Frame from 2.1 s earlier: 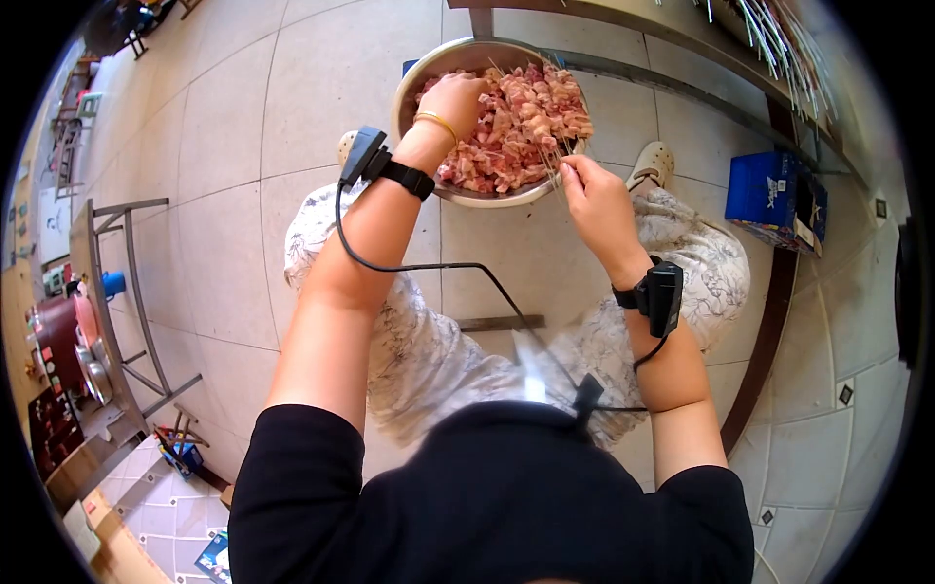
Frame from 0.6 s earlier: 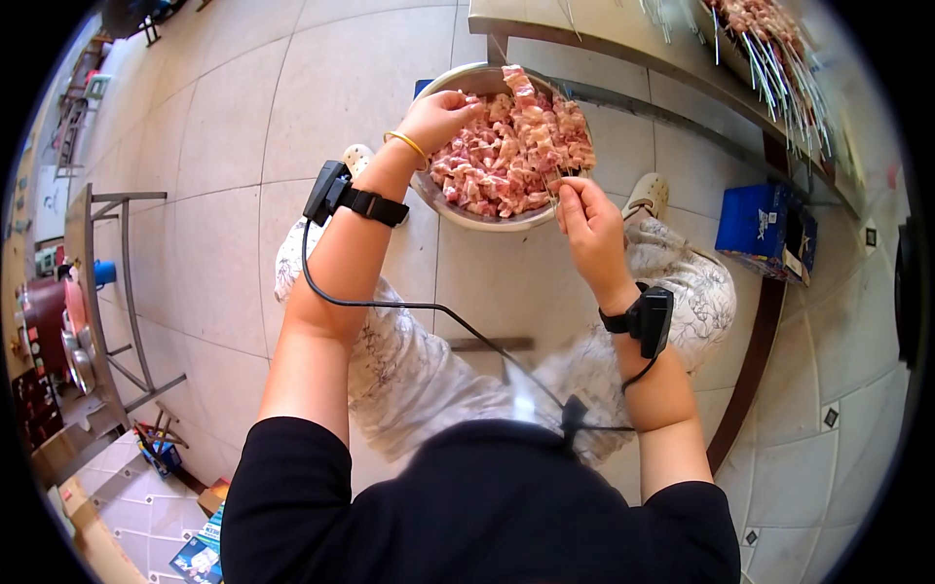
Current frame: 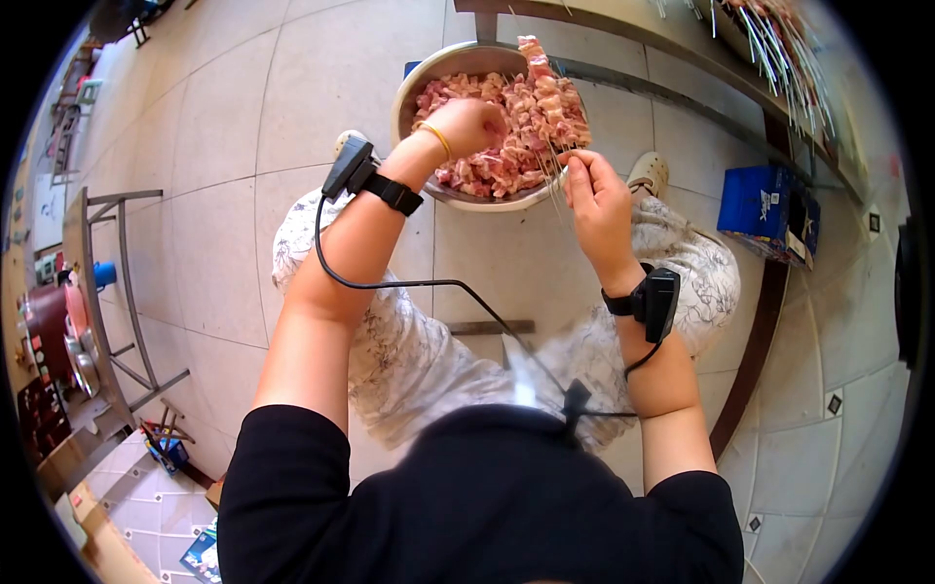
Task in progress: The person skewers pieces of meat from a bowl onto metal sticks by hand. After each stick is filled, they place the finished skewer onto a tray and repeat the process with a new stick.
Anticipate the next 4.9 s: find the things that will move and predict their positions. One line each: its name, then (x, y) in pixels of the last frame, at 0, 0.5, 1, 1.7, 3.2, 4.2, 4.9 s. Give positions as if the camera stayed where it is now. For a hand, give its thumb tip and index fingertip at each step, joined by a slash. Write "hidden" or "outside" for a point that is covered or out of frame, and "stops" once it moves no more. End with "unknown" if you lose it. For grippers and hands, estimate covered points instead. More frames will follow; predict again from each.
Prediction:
metal skewer loaded with meat: (546, 93) (549, 92) (543, 94) hidden (539, 94) (528, 94) (525, 96)
left hand: (495, 139)/(499, 133) (485, 138)/(484, 135) (469, 67)/(475, 72) (487, 172)/(502, 167) (457, 113)/(443, 104) (452, 49)/(457, 48) (429, 40)/(440, 37)

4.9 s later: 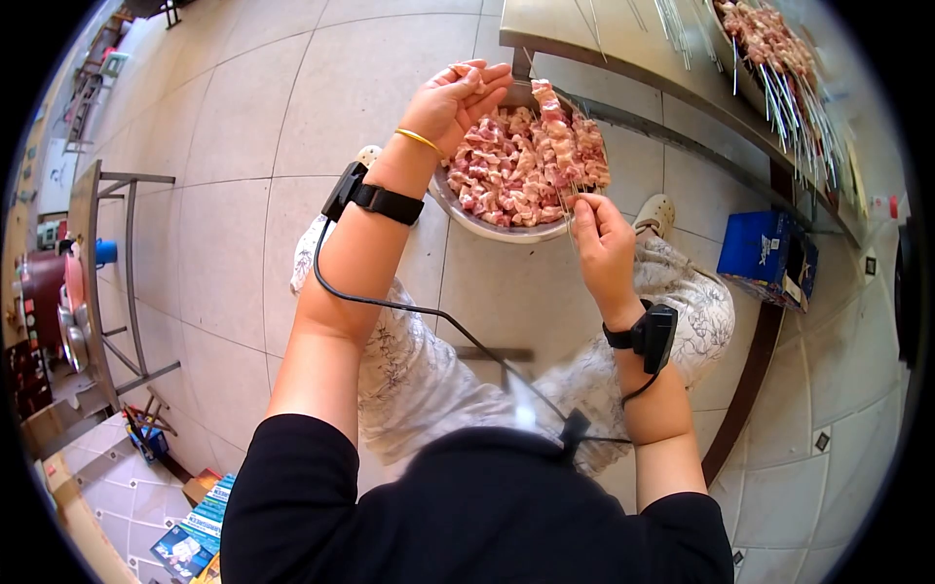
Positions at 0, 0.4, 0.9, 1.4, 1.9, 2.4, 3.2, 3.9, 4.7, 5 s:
metal skewer loaded with meat: (558, 136) (516, 153) (519, 149) (523, 144) (523, 145) (538, 136) (579, 137) hidden hidden hidden
bunch of meat skewers: (587, 152) (587, 152) (587, 152) (587, 152) (587, 152) (587, 152) (587, 152) (559, 164) (571, 154) (575, 153)
piece of raw meat: (470, 72) (460, 70) (462, 67) (480, 74) (482, 80) (519, 97) (560, 97) hidden hidden hidden
left hand: (475, 71)/(485, 69) (457, 60)/(469, 59) (465, 65)/(471, 56) (483, 68)/(495, 64) (473, 69)/(492, 70) (514, 86)/(535, 93) (534, 105)/(540, 113) (518, 116)/(513, 101) (510, 160)/(501, 154) (501, 156)/(492, 149)
right hand: (581, 205)/(574, 205) (558, 222)/(554, 220) (558, 220)/(554, 216) (558, 214)/(554, 210) (562, 216)/(560, 210) (567, 210)/(563, 205) (593, 199)/(593, 195) (564, 239)/(620, 192) (595, 233)/(607, 222) (592, 231)/(603, 227)

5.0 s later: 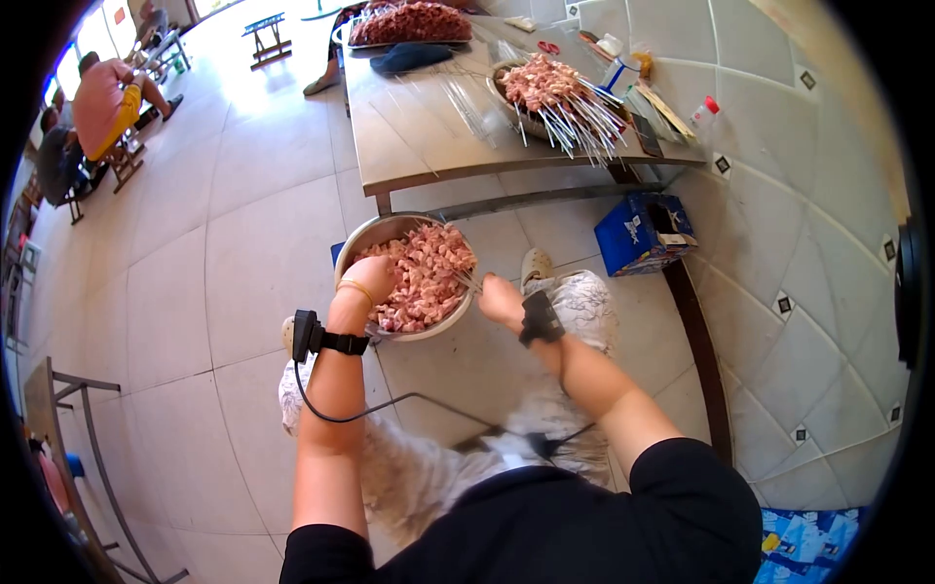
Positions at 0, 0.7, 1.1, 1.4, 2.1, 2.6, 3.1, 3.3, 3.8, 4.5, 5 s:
bunch of meat skewers: (441, 253) (442, 252) (510, 172) (604, 18) (545, 72) (525, 81) stops
left hand: (394, 278)/(386, 277) (398, 284)/(389, 280) (387, 284)/(381, 283) (383, 281)/(378, 279) (386, 289)/(377, 285) (388, 288)/(380, 287) (392, 287)/(383, 286) (394, 289)/(384, 286) (390, 297)/(383, 292) (396, 290)/(385, 289) (389, 287)/(380, 286)
right hand: (476, 296)/(483, 290) (479, 286)/(493, 283) (570, 254)/(572, 251) (629, 64)/(636, 63) (570, 81)/(584, 89) (584, 96)/(587, 76) (566, 76)/(590, 70) (592, 83)/(595, 81) (594, 74)/(591, 73) (521, 70)/(519, 53) (448, 138)/(468, 118)

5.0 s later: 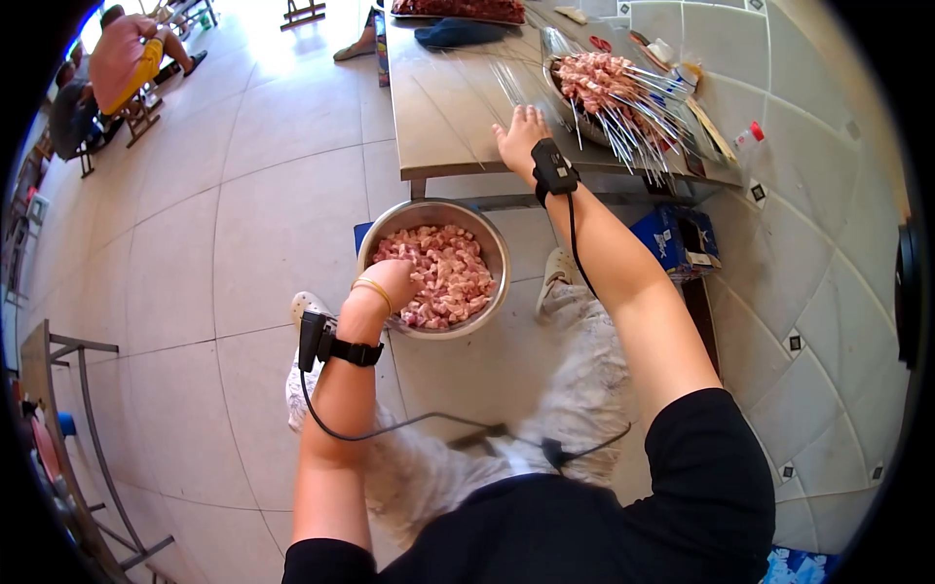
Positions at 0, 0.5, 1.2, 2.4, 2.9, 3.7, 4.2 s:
bunch of bare metal skewers: (513, 91) (512, 95) (518, 90) (512, 170) (429, 227) (456, 235) (498, 237)
left hand: (418, 283)/(407, 279) (419, 281)/(410, 280) (423, 284)/(414, 282) (466, 242)/(465, 236) (432, 215)/(447, 225) (484, 255)/(483, 251) (438, 263)/(439, 248)
right hand: (499, 127)/(523, 108) (483, 130)/(498, 112) (524, 111)/(534, 116) (539, 230)/(530, 239) (510, 266)/(488, 287) (491, 281)/(486, 289) (527, 272)/(525, 276)

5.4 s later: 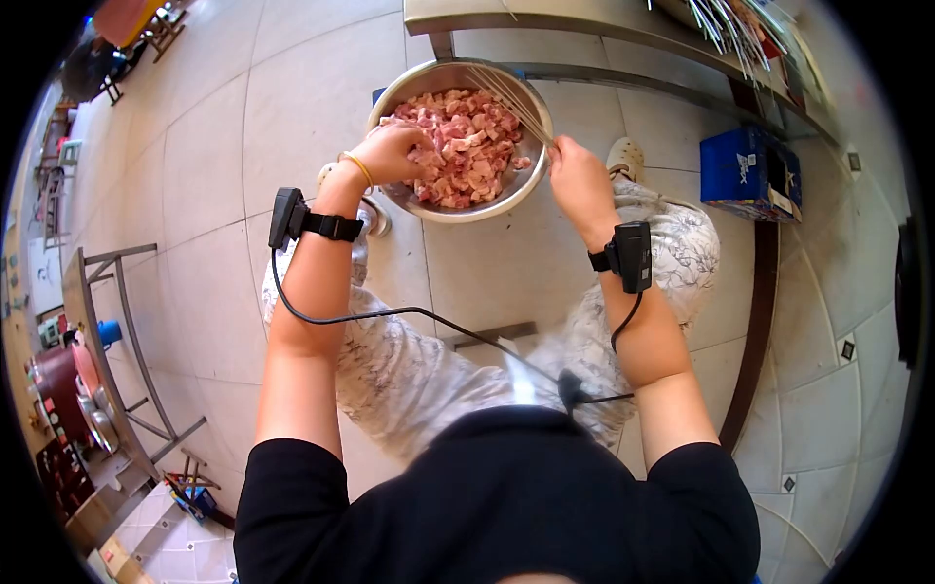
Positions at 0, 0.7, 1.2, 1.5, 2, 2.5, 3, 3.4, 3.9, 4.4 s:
bunch of bare metal skewers: (517, 108) (511, 109) (509, 113) (512, 123) (510, 124) (505, 125) stops
single metal skewer: hidden hidden hidden hidden hidden hidden (497, 118) (472, 117) (439, 133) (434, 128)
piece of raw fatty meat: hidden hidden hidden hidden hidden hidden (440, 103) (417, 93) (378, 77) (369, 73)
left hand: (422, 165)/(426, 150) (473, 117)/(473, 112) (468, 99)/(469, 104) (431, 80)/(448, 90) (403, 142)/(402, 138) (458, 145)/(451, 140) (434, 98)/(445, 99) (422, 86)/(429, 88) (372, 70)/(387, 70) (360, 64)/(379, 67)
right hand: (554, 150)/(556, 152) (549, 151)/(551, 148) (547, 155)/(547, 154) (547, 157)/(557, 156) (555, 157)/(565, 158) (540, 161)/(546, 162) (531, 164)/(524, 154) (508, 166)/(507, 161) (497, 187)/(490, 181) (495, 185)/(490, 183)

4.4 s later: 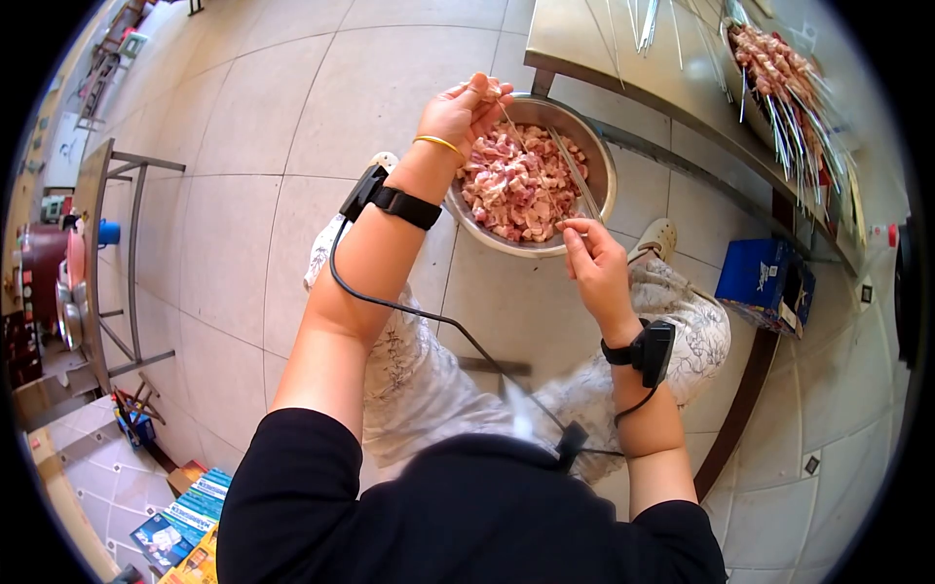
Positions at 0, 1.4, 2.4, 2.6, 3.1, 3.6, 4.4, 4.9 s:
single metal skewer: (530, 164) (542, 167) (573, 163) (570, 162) (561, 166) (532, 171) stops
piece of raw fatty meat: (486, 88) (513, 100) (574, 170) (573, 170) (563, 171) (538, 178) stops
piece of raw meat: hidden hidden hidden hidden (515, 129) (479, 89) (483, 90) (491, 93)
left hand: (483, 76)/(496, 86) (501, 84)/(514, 92) (544, 172)/(536, 167) (513, 192)/(520, 186) (516, 114)/(524, 124) (484, 84)/(489, 84) (486, 83)/(490, 84) (496, 87)/(498, 90)
right hand: (567, 236)/(562, 232) (573, 232)/(567, 227) (590, 222)/(585, 219) (589, 224)/(584, 222) (584, 228)/(579, 226) (569, 238)/(566, 235) stops

